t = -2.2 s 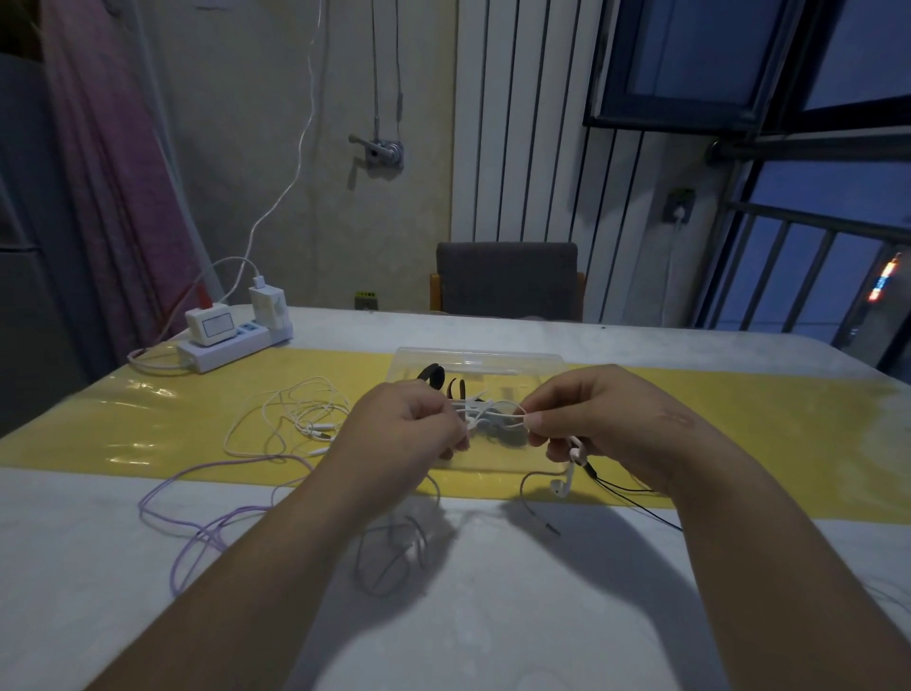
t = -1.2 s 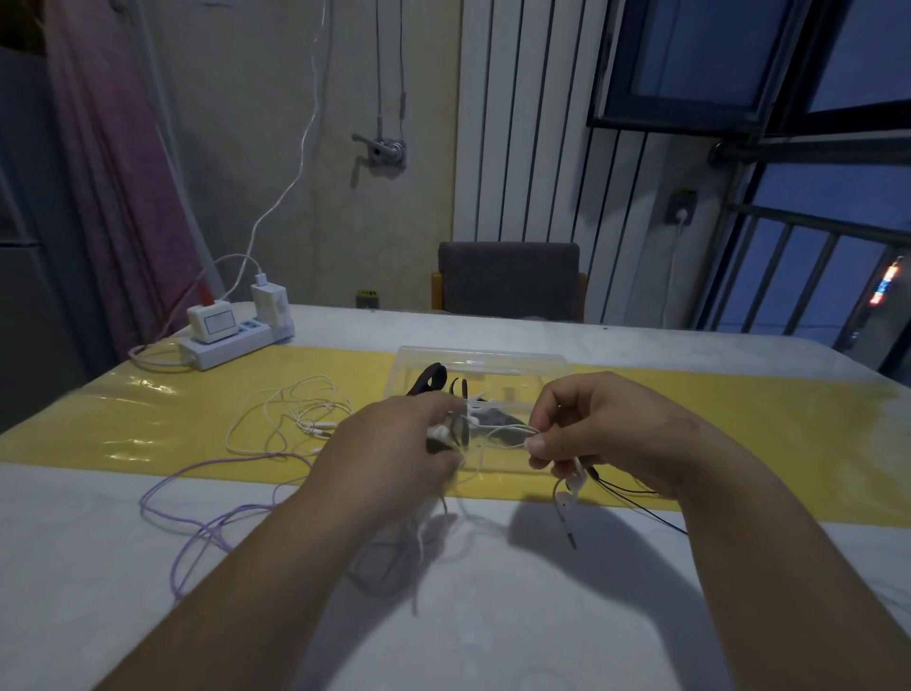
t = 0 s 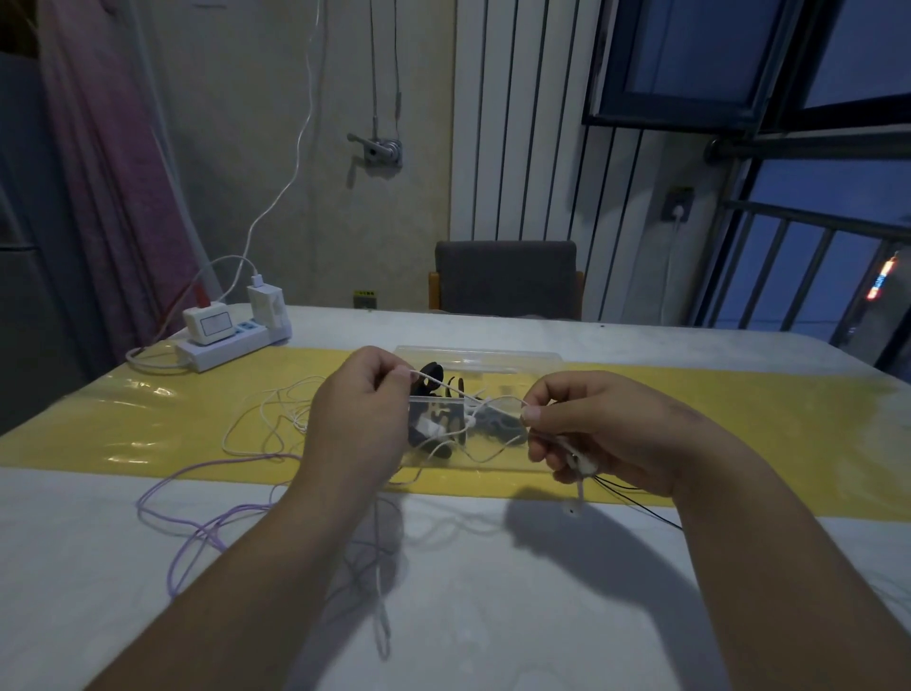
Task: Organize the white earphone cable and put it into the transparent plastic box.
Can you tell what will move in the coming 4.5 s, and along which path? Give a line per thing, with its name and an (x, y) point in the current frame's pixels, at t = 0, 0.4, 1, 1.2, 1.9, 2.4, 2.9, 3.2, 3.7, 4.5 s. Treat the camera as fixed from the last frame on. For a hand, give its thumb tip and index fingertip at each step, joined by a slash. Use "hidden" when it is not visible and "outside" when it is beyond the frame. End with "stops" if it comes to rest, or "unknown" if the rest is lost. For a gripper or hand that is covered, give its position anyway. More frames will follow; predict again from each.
white wired earphones: (470, 419) (484, 424) (488, 417) (485, 418) (476, 426) (472, 438) (480, 426) (485, 419) (491, 398) (490, 400)
left hand: (396, 366)/(413, 382) (472, 431)/(464, 395) (449, 387)/(439, 406) (446, 388)/(439, 405) (456, 393)/(457, 414) (444, 379)/(447, 401) (466, 394)/(469, 416) (511, 484)/(493, 437) (477, 397)/(469, 431) (440, 375)/(432, 416)
right hand: (519, 420)/(524, 427) (520, 423)/(523, 424) (523, 398)/(528, 407) (516, 406)/(524, 411) (508, 449)/(495, 436) (510, 424)/(501, 458) (493, 397)/(489, 412) (521, 390)/(511, 399) (550, 340)/(550, 371) (546, 370)/(529, 390)

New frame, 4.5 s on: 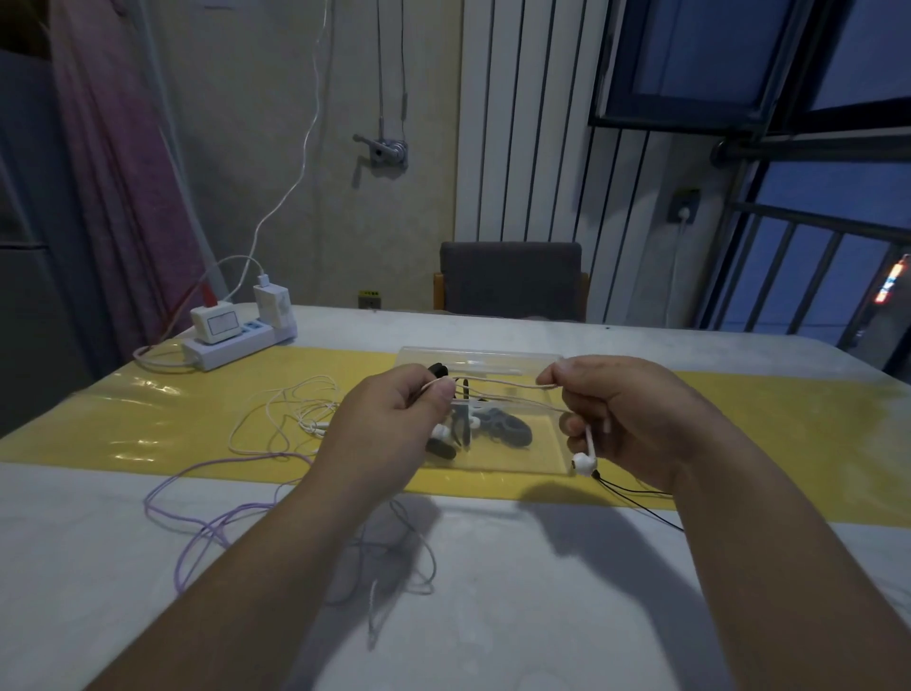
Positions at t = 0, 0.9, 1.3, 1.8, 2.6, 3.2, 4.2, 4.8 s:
white wired earphones: (495, 402) (507, 393) (518, 388) (498, 381) (476, 396) (464, 373) (456, 352) (454, 414)
left hand: (445, 376)/(437, 417) (506, 420)/(466, 453) (471, 434)/(466, 469) (475, 450)/(479, 457) (476, 413)/(471, 413) (398, 342)/(423, 361) (315, 312)/(354, 298) (314, 328)/(341, 306)
right hand: (551, 372)/(535, 392) (578, 322)/(614, 360) (645, 298)/(625, 326) (673, 298)/(641, 327) (520, 334)/(511, 372) (490, 388)/(497, 414) (532, 381)/(528, 412) (513, 428)/(510, 452)

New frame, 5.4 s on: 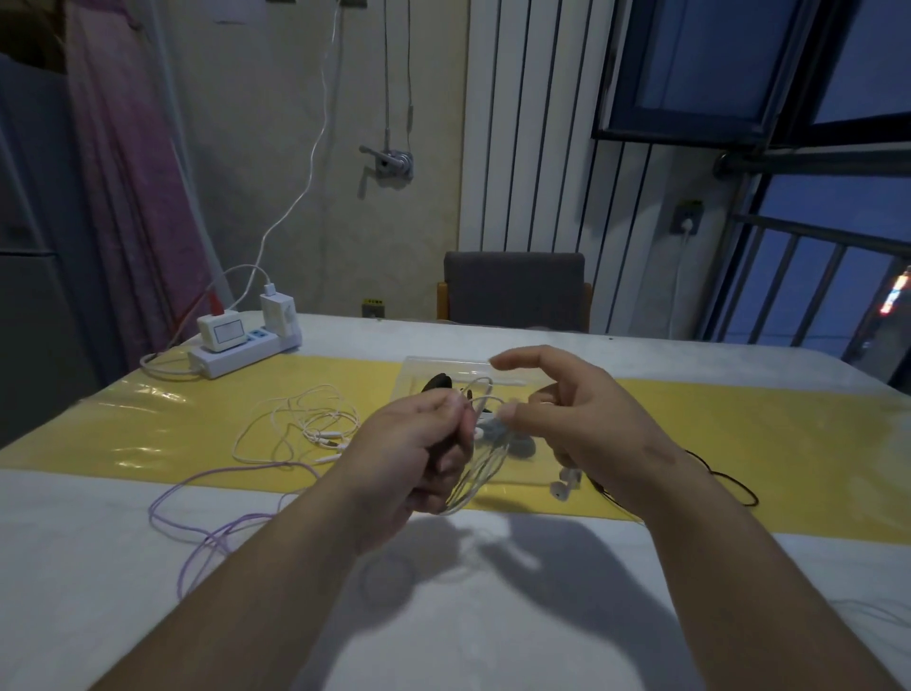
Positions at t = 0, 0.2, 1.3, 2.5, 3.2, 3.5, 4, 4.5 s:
white wired earphones: (484, 439) (490, 442) (502, 405) (497, 432) (486, 442) (532, 463) (565, 566) (562, 560)
left hand: (460, 396)/(463, 437) (474, 404)/(475, 445) (461, 397)/(468, 384) (538, 479)/(503, 391) (466, 448)/(479, 461) (489, 443)/(506, 445) (535, 504)/(552, 500) (546, 517)/(548, 492)
right hand: (498, 409)/(491, 368) (503, 397)/(502, 404) (555, 330)/(566, 385) (512, 379)/(496, 403) (505, 424)/(498, 436) (562, 459)/(548, 466) (572, 527)/(576, 539) (587, 545)/(576, 557)

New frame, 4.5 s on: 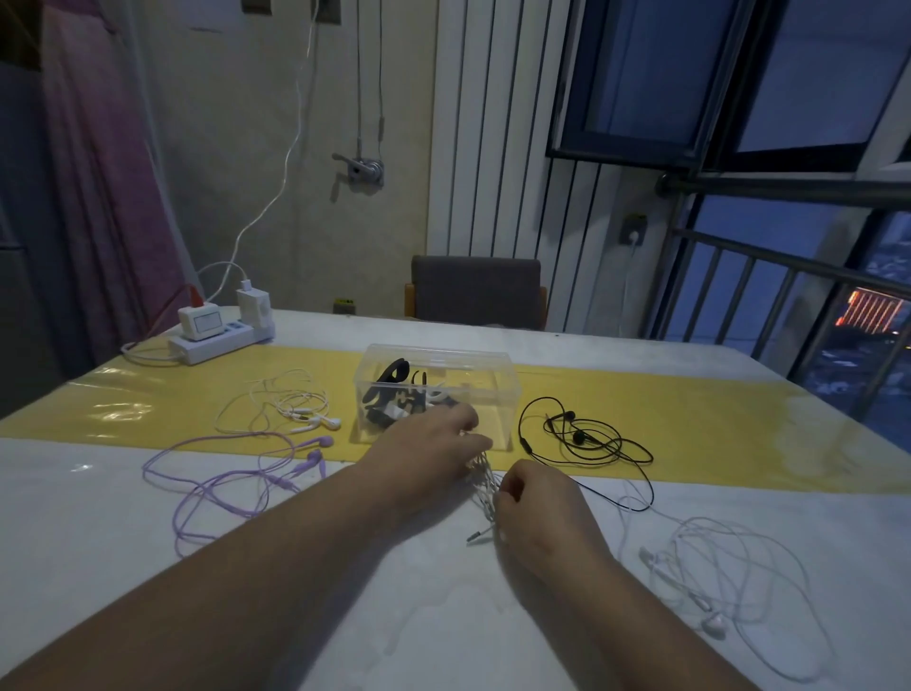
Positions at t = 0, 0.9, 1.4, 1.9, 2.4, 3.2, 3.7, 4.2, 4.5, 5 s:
white wired earphones: (485, 493) (466, 500) stops
white wired earphones with inline remote: (723, 577) (723, 577) (723, 577) (723, 577) (695, 574) (444, 360) (386, 405) (376, 410) (380, 404) (368, 419)
left hand: (477, 464)/(483, 450) (430, 443)/(468, 421) (498, 405)/(539, 388) (666, 538)/(631, 500) (645, 516)/(664, 497) (433, 344)/(431, 325) (349, 395)/(351, 386) (336, 391)/(350, 379) (312, 375)/(338, 383) (344, 392)/(376, 379)
right hand: (509, 487)/(500, 496) (498, 455)/(491, 463) (557, 441)/(542, 441) (657, 542)/(698, 495) (698, 521)/(698, 525) (492, 323)/(467, 316) (409, 387)/(384, 377) (407, 399)/(387, 402) (430, 383)/(405, 387) (419, 396)/(388, 397)

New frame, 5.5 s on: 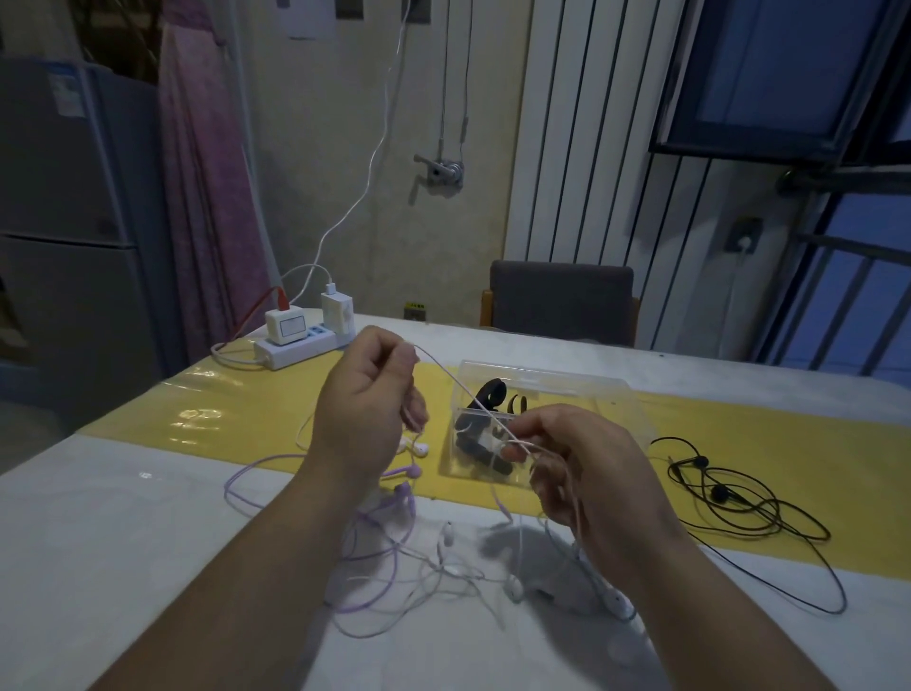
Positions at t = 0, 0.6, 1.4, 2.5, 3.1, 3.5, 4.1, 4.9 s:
white wired earphones with inline remote: (487, 456) (477, 463) (480, 463) (487, 415) (498, 407) (474, 410) (495, 419) (468, 412)
left hand: (405, 346)/(414, 369) (387, 332)/(399, 349) (484, 423)/(487, 418) (458, 366)/(475, 338) (455, 381)/(443, 403) (372, 334)/(377, 358) (442, 412)/(471, 340) (352, 323)/(367, 351)
right hand: (529, 429)/(502, 440) (538, 412)/(529, 415) (526, 406)/(516, 426) (516, 412)/(499, 451) (521, 406)/(507, 454) (504, 446)/(494, 467) (511, 425)/(489, 438) (504, 436)/(503, 464)

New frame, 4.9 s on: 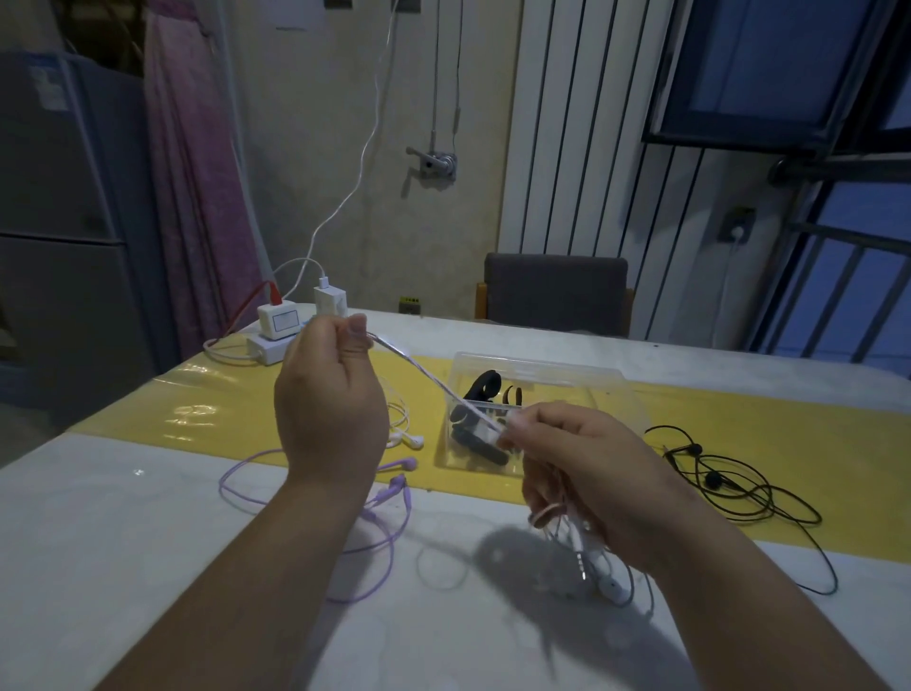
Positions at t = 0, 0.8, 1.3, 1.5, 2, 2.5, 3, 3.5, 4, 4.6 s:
white wired earphones with inline remote: (463, 402) (501, 392) (500, 408) (498, 410) (500, 422) (495, 425) (488, 428) (488, 423) (493, 417) (487, 411)
left hand: (344, 315)/(360, 342) (423, 347)/(445, 377) (490, 430)/(460, 405) (497, 429)/(447, 414) (480, 446)/(461, 437) (458, 445)/(470, 450) (455, 432)/(465, 438) (458, 416)/(469, 419) (460, 417)/(461, 408) (467, 406)/(441, 408)
right hand: (498, 426)/(498, 453) (520, 410)/(510, 415) (512, 419)/(513, 418) (504, 424)/(508, 423) (506, 426)/(513, 422) (503, 432)/(509, 424) (493, 453)/(483, 442) (505, 434)/(496, 430) (519, 415)/(499, 412) (503, 415)/(487, 404)

